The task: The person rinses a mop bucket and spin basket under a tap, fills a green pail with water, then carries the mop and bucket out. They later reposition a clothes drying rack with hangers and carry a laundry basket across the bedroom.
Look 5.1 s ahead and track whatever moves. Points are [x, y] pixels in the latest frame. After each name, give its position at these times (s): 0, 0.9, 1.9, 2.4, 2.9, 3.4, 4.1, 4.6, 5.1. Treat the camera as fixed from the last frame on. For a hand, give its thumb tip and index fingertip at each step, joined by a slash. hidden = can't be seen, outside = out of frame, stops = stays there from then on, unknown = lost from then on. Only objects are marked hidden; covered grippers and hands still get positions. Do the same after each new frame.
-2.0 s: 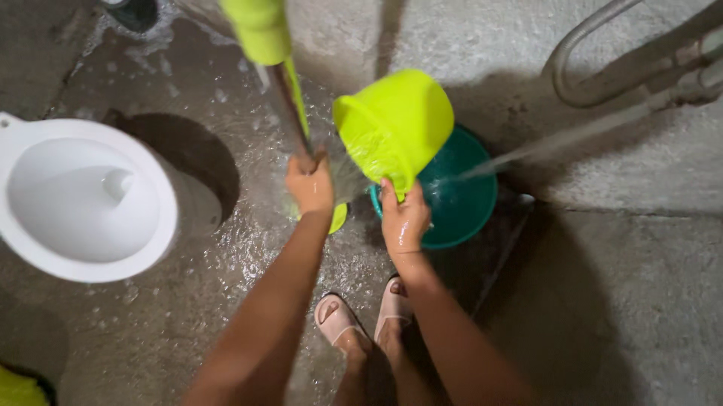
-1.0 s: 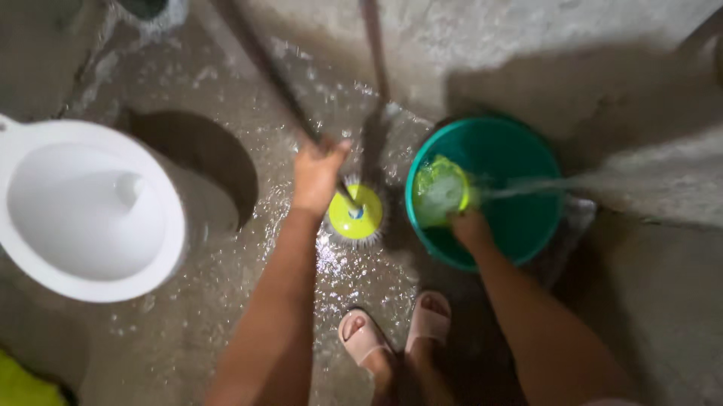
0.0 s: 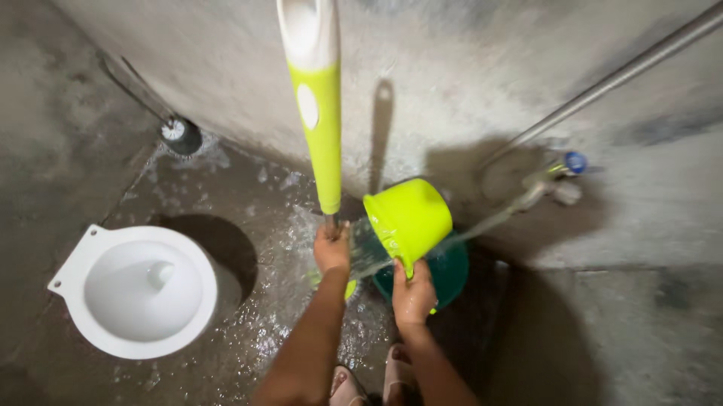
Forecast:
lime green water dipper: [409, 221] [407, 261] hidden hidden hidden hidden hidden hidden hidden
long-handled lime green scrub mop: [329, 214] [248, 172] outside outside outside outside hidden hidden hidden
left hand: [346, 226]/[338, 229] [287, 203]/[279, 198] outside outside outside outside outside outside outside
right hand: [397, 262]/[408, 258] [298, 259]/[290, 229] outside outside outside outside outside outside unknown

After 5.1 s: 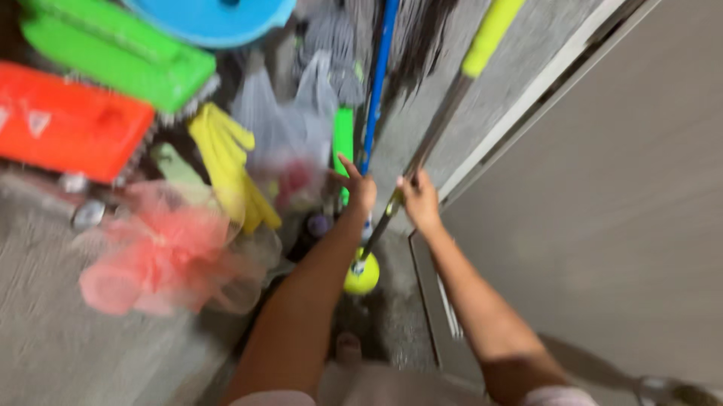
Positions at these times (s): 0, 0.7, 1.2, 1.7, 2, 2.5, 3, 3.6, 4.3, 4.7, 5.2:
long-handled lime green scrub mop: [429, 138] [393, 125] [331, 122] [313, 128] [313, 109] [308, 126] [338, 224] stops
left hand: [363, 165]/[329, 142] [286, 160]/[297, 143] [294, 208]/[286, 191] [287, 175]/[311, 168] [279, 171]/[302, 164] [326, 207]/[319, 197] [353, 172]/[349, 152] [411, 218]/[405, 207] [491, 313]/[495, 310] [582, 329]/[577, 308] [544, 273]/[543, 265]
right hand: [393, 168]/[401, 169] [360, 151]/[365, 139] [307, 149]/[310, 133] [299, 130]/[300, 123] [297, 123]/[300, 114] [298, 154]/[303, 140] [320, 134]/[313, 131] [423, 215]/[403, 200] [513, 304]/[506, 293] [624, 316]/[623, 303] [550, 273]/[535, 264]

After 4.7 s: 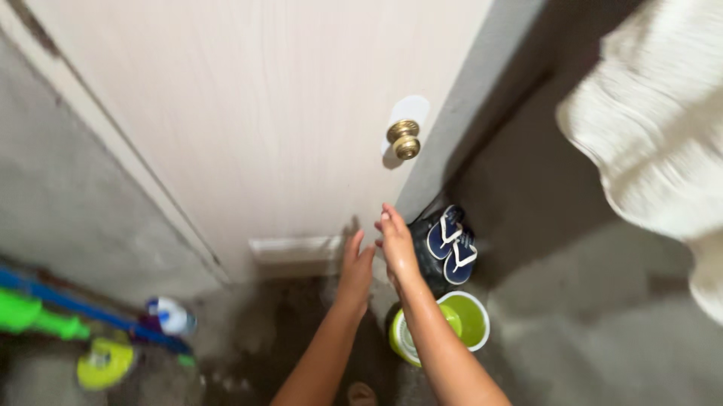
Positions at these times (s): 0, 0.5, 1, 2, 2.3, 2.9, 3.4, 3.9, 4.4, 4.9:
beige door with brass knob: [277, 124] [277, 124] [277, 124] [277, 124] [277, 124] [277, 124] [277, 124] [277, 124] [277, 124] [287, 83]
left hand: [369, 248]/[363, 233] [319, 230]/[319, 222] outside unknown
right hand: [382, 217]/[382, 206] [320, 227]/[308, 228] outside unknown

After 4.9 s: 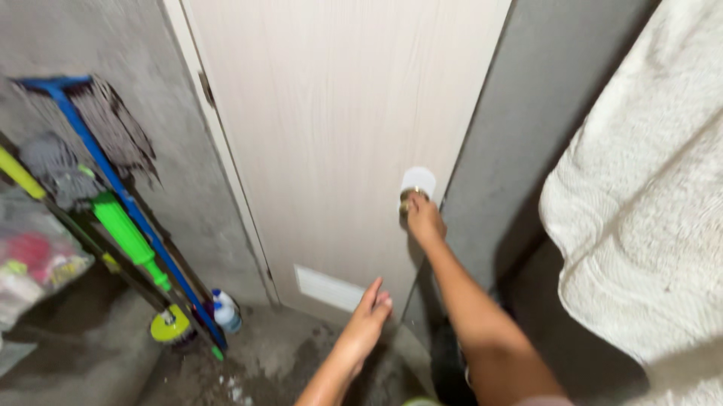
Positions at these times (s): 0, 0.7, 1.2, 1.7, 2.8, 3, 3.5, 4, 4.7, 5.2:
beige door with brass knob: [345, 147] [304, 184] [216, 256] [194, 287] [137, 169] [137, 169] [137, 169] hidden hidden hidden
left hand: [386, 302]/[378, 280] [339, 359]/[313, 334] [271, 378]/[238, 362] [261, 387]/[233, 377] [348, 228]/[352, 223] [348, 212]/[351, 207] [339, 176]/[342, 170] [339, 181]/[341, 177] [377, 162]/[378, 151] [399, 139]/[407, 139]
right hand: [408, 200]/[408, 194] [332, 320]/[340, 296] [244, 350]/[250, 313] [218, 339]/[210, 331] [357, 222]/[350, 225] [354, 208]/[347, 210] [344, 170]/[338, 170] [341, 175]/[336, 176] [383, 168]/[379, 165] [405, 157]/[406, 153]

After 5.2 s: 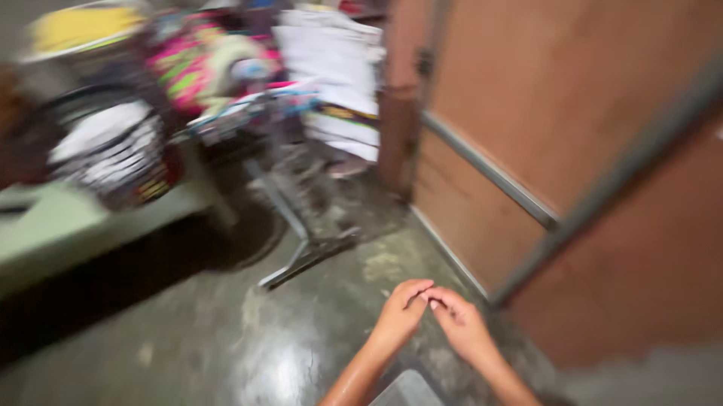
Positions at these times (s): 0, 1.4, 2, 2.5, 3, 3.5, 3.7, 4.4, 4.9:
pale green towel: [229, 65] [229, 65] [229, 65] [229, 65] [229, 65] [229, 65] [229, 65] [229, 65] [245, 84]
left hand: [423, 298]/[428, 286] outside outside outside outside [547, 366]/[558, 354] [460, 281]/[466, 270] [271, 207]/[268, 190] [251, 152]/[254, 138]
right hand: [434, 307]/[428, 297] outside outside outside outside [546, 338]/[539, 332] [463, 262]/[457, 256] [279, 166]/[270, 162] [284, 91]/[270, 78]

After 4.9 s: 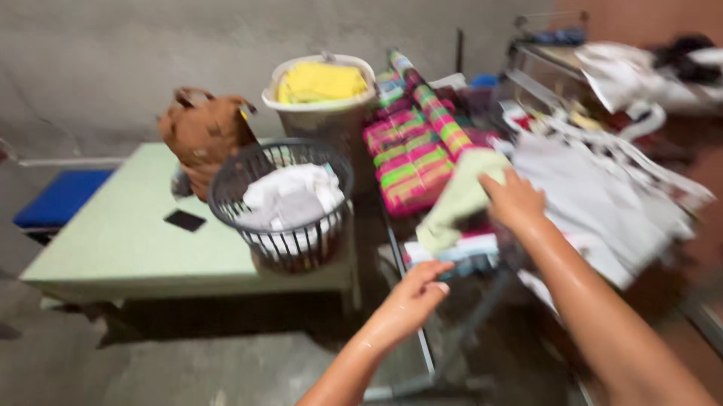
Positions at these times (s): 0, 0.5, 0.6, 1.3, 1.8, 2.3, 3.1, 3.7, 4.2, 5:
pale green towel: [463, 194] [482, 116] [449, 105] [335, 79] [305, 70] stops
lavender towel: hidden [464, 203] [464, 203] [464, 203] [464, 203] [502, 246] [520, 182] [397, 134] [316, 103] [316, 103]
left hand: [444, 289]/[450, 267] [414, 163]/[423, 158] [398, 141]/[421, 150] [345, 91]/[359, 89] [389, 129]/[383, 113] [516, 222]/[529, 206] [506, 205]/[484, 162] [383, 108]/[381, 92] [371, 90]/[350, 55] [422, 212]/[430, 197]
right hand: [495, 204]/[482, 183] [524, 80]/[506, 55] [495, 82]/[476, 56] [369, 113]/[368, 92] [412, 138]/[416, 125] [568, 253]/[596, 240] [604, 140]/[597, 136] [431, 70]/[426, 62] [405, 71]/[418, 58] [470, 152]/[474, 144]

